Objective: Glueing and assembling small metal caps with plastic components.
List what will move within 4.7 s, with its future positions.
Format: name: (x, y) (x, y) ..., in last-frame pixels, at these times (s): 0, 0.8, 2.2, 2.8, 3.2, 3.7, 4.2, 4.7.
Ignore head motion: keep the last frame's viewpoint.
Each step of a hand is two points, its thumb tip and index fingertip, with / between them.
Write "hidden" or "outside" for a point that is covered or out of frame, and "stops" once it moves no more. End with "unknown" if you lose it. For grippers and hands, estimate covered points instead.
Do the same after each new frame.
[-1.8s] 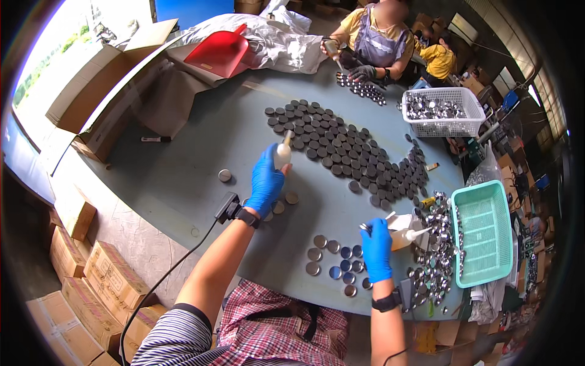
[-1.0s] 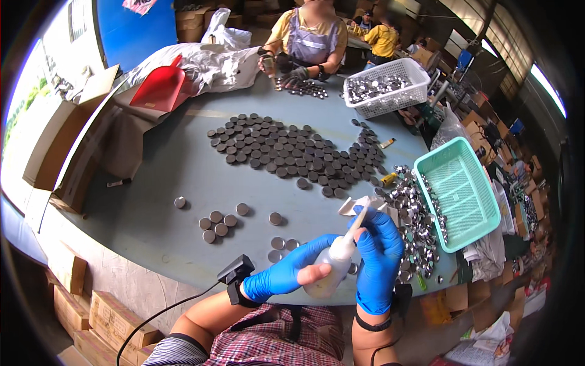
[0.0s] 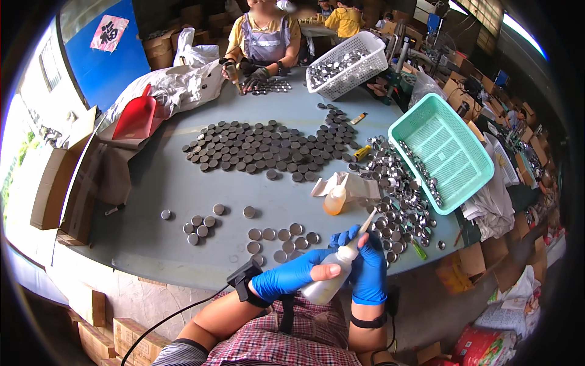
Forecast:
white plastic glue bottle: (326, 282) (323, 285) (396, 254) (447, 219) (451, 226) stops
white pointed nozzle cap: (356, 242) (369, 238) (423, 275) (429, 306) (431, 319) (413, 283) (409, 268) (435, 297)
reddish-brown stick: hidden hidden hidden (460, 234) (460, 234) (463, 234) (458, 263) (428, 321)
left hand: (338, 264)/(350, 270) (340, 267)/(348, 277) (398, 274)/(407, 245) (446, 228)/(448, 213) (436, 292)/(440, 276) (410, 287)/(409, 279) (406, 270)/(405, 270) (433, 294)/(440, 292)
right hand: (364, 238)/(350, 234) (384, 227)/(369, 230) (432, 276)/(425, 274) (406, 360)/(405, 352) (435, 324)/(434, 319) (455, 238)/(460, 239) (442, 291)/(443, 285) (405, 358)/(406, 356)

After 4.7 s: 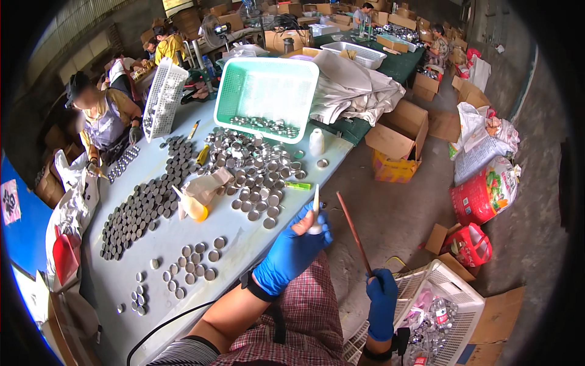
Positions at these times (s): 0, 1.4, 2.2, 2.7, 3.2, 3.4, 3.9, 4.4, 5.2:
white pointed nozzle cap: (315, 214) (309, 234) (300, 228) (303, 229) (296, 229) (304, 232) (285, 244) (302, 247) (355, 252)
reddish-brown stick: (355, 234) (352, 244) (342, 263) (335, 260) (342, 264) (344, 266) (339, 163) (326, 147) (334, 137)
left hand: (306, 215)/(320, 206) (295, 227)/(327, 222) (293, 222)/(313, 209) (292, 221)/(313, 216) (284, 219)/(307, 218) (294, 221)/(310, 220) (280, 240)/(289, 240) (297, 243)/(304, 246) (348, 244)/(352, 249)
right hand: (371, 281)/(369, 278) (329, 305)/(333, 299) (375, 308)/(377, 295) (358, 303)/(360, 296) (373, 305)/(376, 295) (363, 299)/(362, 290) (345, 181)/(343, 170) (333, 150)/(338, 143) (422, 287)/(422, 288)

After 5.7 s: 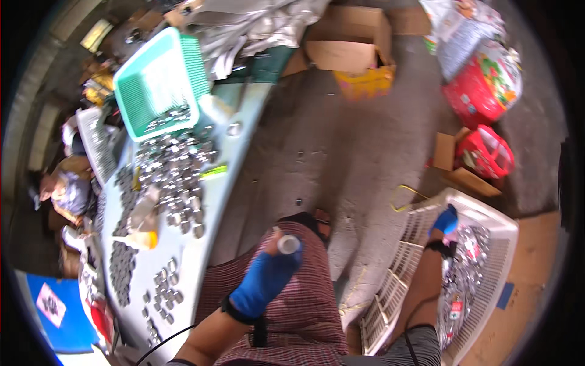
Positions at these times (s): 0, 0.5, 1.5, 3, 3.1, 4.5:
white pointed nozzle cap: (287, 243) (230, 249) (194, 287) (182, 303) (183, 303) (185, 325)
thin metal rod: hidden (272, 262) (234, 290) (227, 307) (222, 312) (250, 323)
left hand: (258, 236)/(269, 239) (214, 243)/(228, 245) (176, 281)/(191, 279) (164, 290)/(186, 295) (163, 291)/(186, 296) (191, 336)/(188, 320)
right hand: (427, 199)/(424, 199) (314, 278)/(308, 272) (257, 306)/(257, 308) (249, 318)/(243, 313) (248, 321)/(239, 319) (250, 323)/(244, 324)

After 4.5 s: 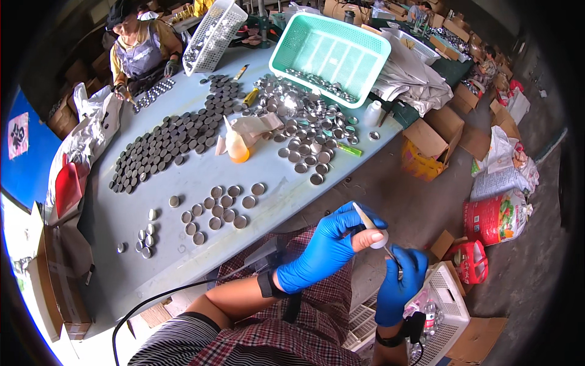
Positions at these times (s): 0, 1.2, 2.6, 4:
white pointed nozzle cap: (372, 230) (353, 221) (353, 218) (364, 234)
thin metal rod: (391, 255) (363, 237) (367, 239) (370, 249)
left hand: (377, 240)/(379, 227) (345, 198)/(355, 215) (351, 203)/(358, 224) (365, 241)/(377, 235)
right hand: (383, 258)/(391, 253) (372, 249)/(372, 248) (372, 253)/(377, 242) (363, 261)/(371, 257)

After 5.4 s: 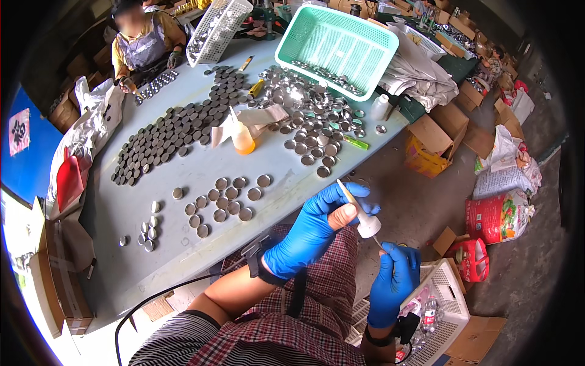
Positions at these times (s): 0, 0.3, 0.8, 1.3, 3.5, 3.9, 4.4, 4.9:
white pointed nozzle cap: (362, 216) (363, 222) (364, 227) (364, 219) (310, 199) (305, 187) (276, 160) (298, 175)
thin metal rod: (378, 242) (373, 250) (382, 249) (374, 245) (334, 245) (331, 243) (351, 296) (348, 236)
left hand: (353, 207)/(365, 191) (355, 212)/(368, 195) (365, 224)/(376, 203) (363, 218)/(371, 198) (309, 197)/(318, 172) (298, 182)/(309, 163) (269, 158)/(275, 146) (285, 173)/(298, 161)
right hand: (387, 251)/(386, 245) (378, 256)/(377, 249) (374, 256)/(384, 257) (379, 253)/(375, 257) (340, 275)/(334, 284) (342, 283)/(335, 290) (354, 304)/(350, 313) (356, 261)/(359, 257)

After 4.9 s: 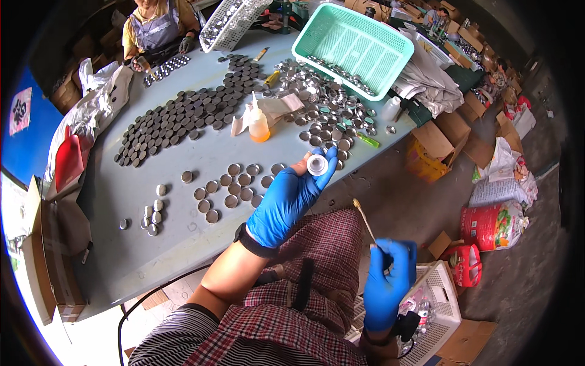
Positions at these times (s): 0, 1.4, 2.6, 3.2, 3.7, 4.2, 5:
white pointed nozzle cap: (317, 165) (350, 196) (345, 190) (346, 196) (318, 172) (362, 213) (362, 198)
thin metal rod: (367, 224) (367, 224) (361, 214) (351, 235) (365, 245) (385, 236) (373, 237)
left hand: (304, 162)/(318, 150) (351, 196)/(355, 172) (348, 189)/(354, 177) (344, 185)/(358, 166) (323, 162)/(337, 157) (383, 222)/(386, 213) (377, 208)/(377, 206)
right hand: (373, 249)/(377, 244) (363, 232)/(363, 228) (364, 220)/(364, 216) (356, 243)/(349, 260) (364, 266)/(358, 269) (381, 259)/(377, 260) (376, 262)/(373, 260)

